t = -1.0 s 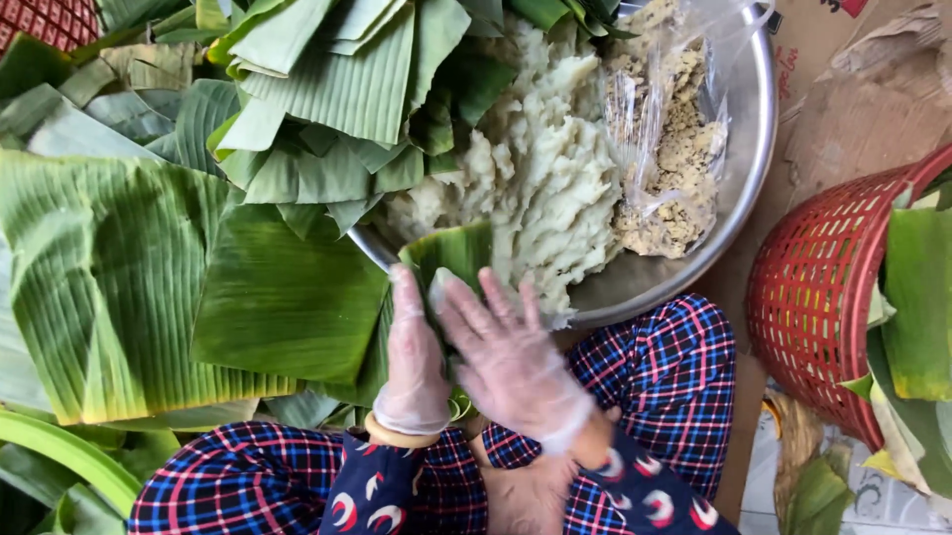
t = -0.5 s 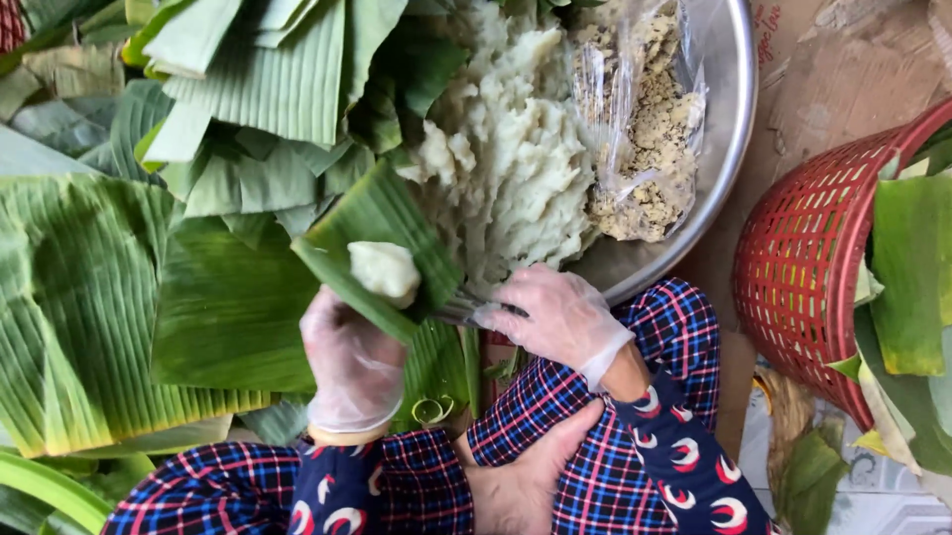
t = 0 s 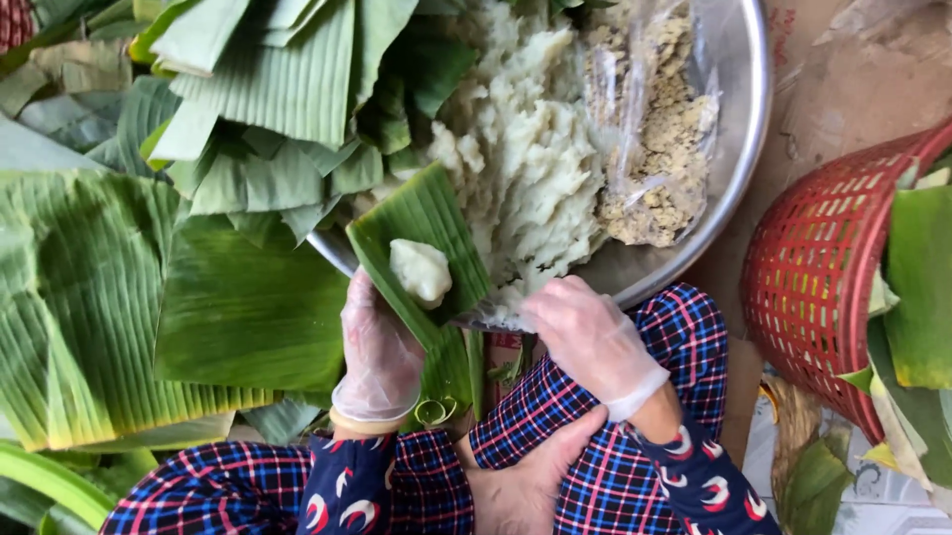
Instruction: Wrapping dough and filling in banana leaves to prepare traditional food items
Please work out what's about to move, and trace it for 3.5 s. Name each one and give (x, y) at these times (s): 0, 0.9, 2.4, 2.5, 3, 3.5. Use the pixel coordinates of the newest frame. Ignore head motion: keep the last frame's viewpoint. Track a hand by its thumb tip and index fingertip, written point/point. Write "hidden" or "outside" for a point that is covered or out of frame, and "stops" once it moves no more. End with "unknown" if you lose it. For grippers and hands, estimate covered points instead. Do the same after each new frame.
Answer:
small green banana leaf piece: (421, 242) (441, 249) (438, 241) stops
white dough ball: (419, 272) (438, 281) (440, 276) stops
left hand: (375, 251)/(419, 259) (391, 250)/(421, 253) (412, 251)/(429, 255) (413, 250)/(428, 252) (417, 253)/(428, 240) (416, 256)/(426, 237)
right hand: (532, 314)/(521, 315) (461, 297)/(442, 278) (451, 288)/(444, 271) (452, 288)/(445, 270) stops

